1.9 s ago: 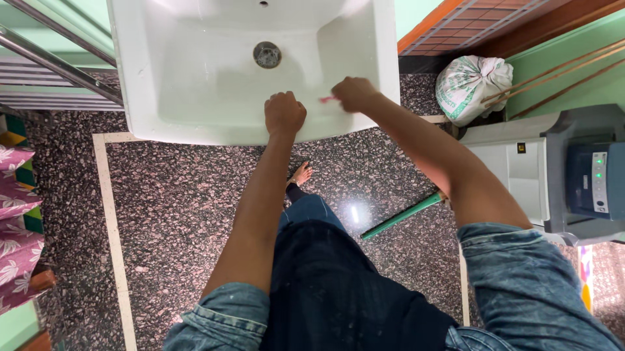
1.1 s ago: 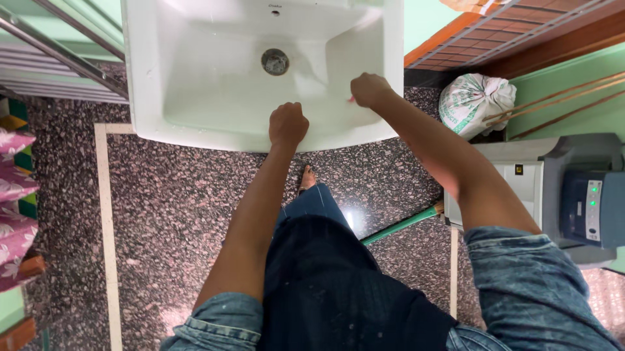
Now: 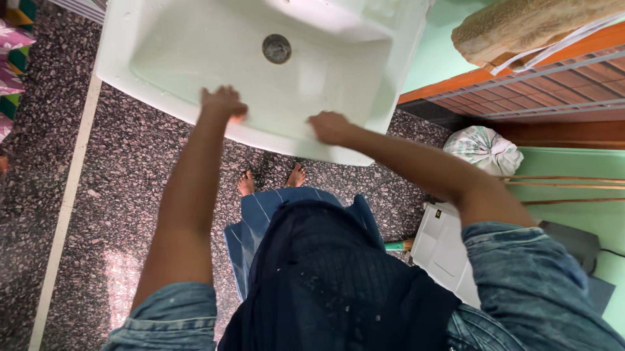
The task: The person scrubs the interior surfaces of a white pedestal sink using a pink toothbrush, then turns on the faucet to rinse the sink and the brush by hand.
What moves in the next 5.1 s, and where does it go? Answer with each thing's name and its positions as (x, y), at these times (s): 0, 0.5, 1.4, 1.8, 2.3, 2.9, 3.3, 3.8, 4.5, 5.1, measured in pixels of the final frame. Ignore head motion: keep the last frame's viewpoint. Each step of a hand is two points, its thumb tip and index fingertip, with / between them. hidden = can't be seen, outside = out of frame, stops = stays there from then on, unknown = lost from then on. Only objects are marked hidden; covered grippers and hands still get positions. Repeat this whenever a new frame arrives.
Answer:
pink toothbrush: (310, 121) (289, 113) (349, 61) (314, 76) (334, 67) (321, 73) (318, 80) (319, 99) (204, 90) (220, 108)
left hand: (242, 113)/(238, 97) (246, 94)/(248, 90) (235, 84)/(236, 68) (238, 88)/(238, 87) (241, 104)/(230, 83) (211, 76)/(213, 46) (210, 66)/(213, 36) (213, 67)/(219, 36) (211, 89)/(218, 85) (200, 64)/(202, 58)
right hand: (311, 126)/(305, 120) (294, 120)/(287, 120) (348, 66)/(349, 69) (321, 77)/(324, 76) (333, 77)/(337, 77) (315, 69)/(315, 76) (313, 84)/(313, 92) (314, 108)/(314, 111) (205, 102)/(206, 89) (229, 114)/(230, 112)

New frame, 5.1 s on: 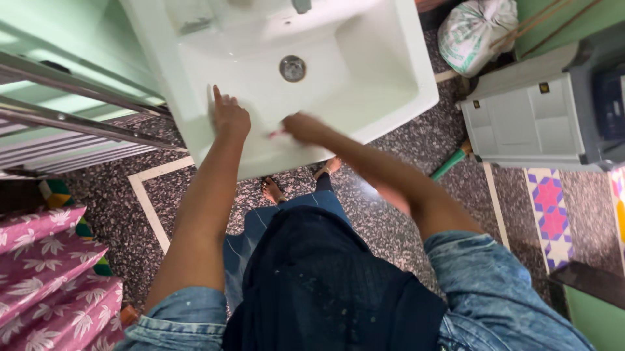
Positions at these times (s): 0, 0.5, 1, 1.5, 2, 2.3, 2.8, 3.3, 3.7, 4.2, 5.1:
pink toothbrush: (280, 133) (272, 134) (298, 124) (303, 120) (280, 126) (267, 134) (243, 112) (235, 134) (251, 88) (238, 96) (252, 105)
left hand: (243, 112)/(238, 108) (241, 117)/(238, 113) (244, 121)/(243, 114) (225, 102)/(230, 99) (211, 98)/(222, 95) (206, 97)/(217, 93) (194, 85)/(205, 74) (186, 78)/(197, 65) (185, 78)/(195, 65) (182, 79)/(194, 64) (195, 79)/(203, 69)
right hand: (290, 132)/(288, 130) (289, 135)/(288, 134) (313, 121)/(314, 119) (314, 109)/(316, 107) (286, 123)/(287, 124) (273, 130)/(272, 131) (241, 118)/(244, 123) (226, 117)/(231, 133) (250, 100)/(247, 101) (235, 96)/(238, 103) (261, 115)/(244, 99)

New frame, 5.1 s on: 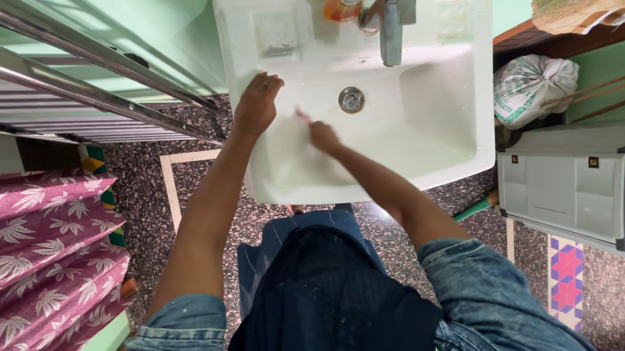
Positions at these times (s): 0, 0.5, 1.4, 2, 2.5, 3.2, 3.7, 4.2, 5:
pink toothbrush: (307, 120) (281, 129) (310, 109) (286, 104) (328, 101) (327, 127) (313, 122) (310, 126) (310, 132)
left hand: (270, 91)/(280, 84) (271, 87)/(281, 79) (268, 89)/(279, 80) (266, 84)/(275, 76) (261, 87)/(273, 78) (263, 89)/(273, 80) (259, 92)/(272, 83) (256, 87)/(269, 79) (268, 85)/(278, 78)
right hand: (313, 131)/(300, 112) (285, 135)/(292, 152) (303, 121)/(304, 119) (296, 119)/(297, 122) (333, 116)/(335, 118) (337, 136)/(332, 130) (319, 120)/(324, 119) (310, 125)/(322, 124) (313, 143)/(318, 144)

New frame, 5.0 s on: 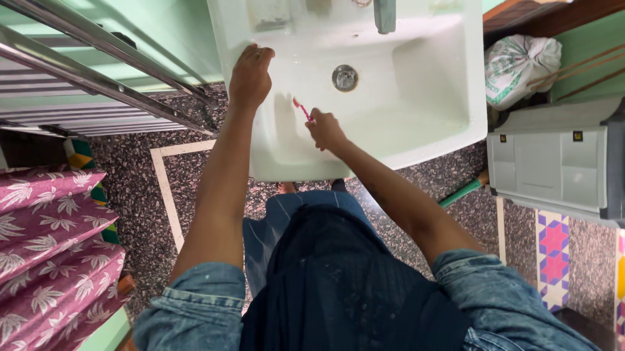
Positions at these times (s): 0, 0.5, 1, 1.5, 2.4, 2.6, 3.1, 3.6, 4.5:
pink toothbrush: (306, 113) (298, 120) (294, 109) (283, 137) (323, 137) (307, 150) (302, 141) (319, 142) (400, 128)
right hand: (309, 124)/(314, 125) (302, 131)/(304, 130) (299, 123)/(299, 119) (296, 150)/(292, 141) (328, 146)/(319, 141) (323, 157)/(318, 153) (316, 152)/(311, 145) (327, 150)/(315, 144) (401, 130)/(408, 129)

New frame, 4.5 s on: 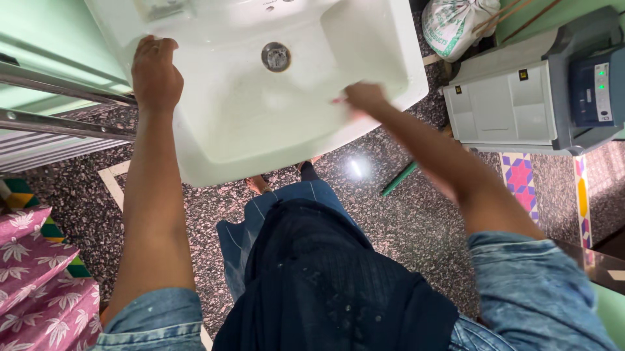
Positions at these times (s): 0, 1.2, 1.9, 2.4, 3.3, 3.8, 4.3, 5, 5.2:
pink toothbrush: (341, 99) (319, 92) (307, 103) (300, 90) (298, 76) (278, 108) (275, 54) (254, 57) (236, 86)
left hand: (160, 60)/(173, 50) (279, 134)/(267, 119) (255, 134)/(234, 117) (228, 139)/(212, 129) (216, 140)/(214, 135) (216, 142)/(214, 138) (215, 146)/(212, 141) stops
right hand: (341, 102)/(349, 99) (324, 95)/(322, 90) (316, 104)/(313, 96) (313, 90)/(305, 83) (299, 76)/(306, 73) (289, 107)/(293, 102) (280, 62)/(290, 62) (265, 67)/(265, 65) (250, 83)/(248, 79)

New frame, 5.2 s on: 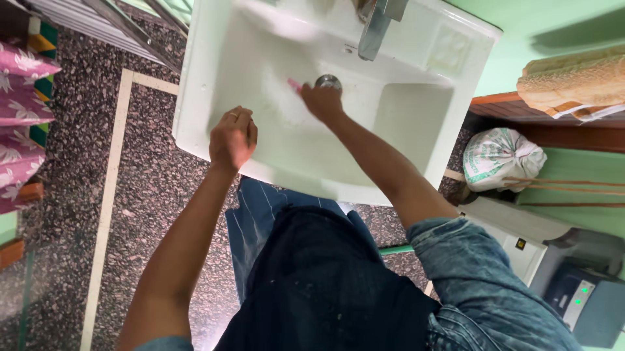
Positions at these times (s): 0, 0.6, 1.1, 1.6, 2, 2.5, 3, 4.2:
pink toothbrush: (297, 88) (354, 54) (361, 54) (378, 70) (381, 69) (353, 60) (359, 60) (359, 58)
left hand: (249, 119)/(250, 114) (277, 124)/(271, 108) (289, 127)/(287, 100) stops
right hand: (310, 94)/(310, 90) (364, 60)/(372, 63) (375, 62)/(379, 62) (379, 73)/(386, 75) (382, 72)/(390, 73) (362, 70)/(371, 72) (369, 70)/(377, 72) (370, 69)/(376, 70)

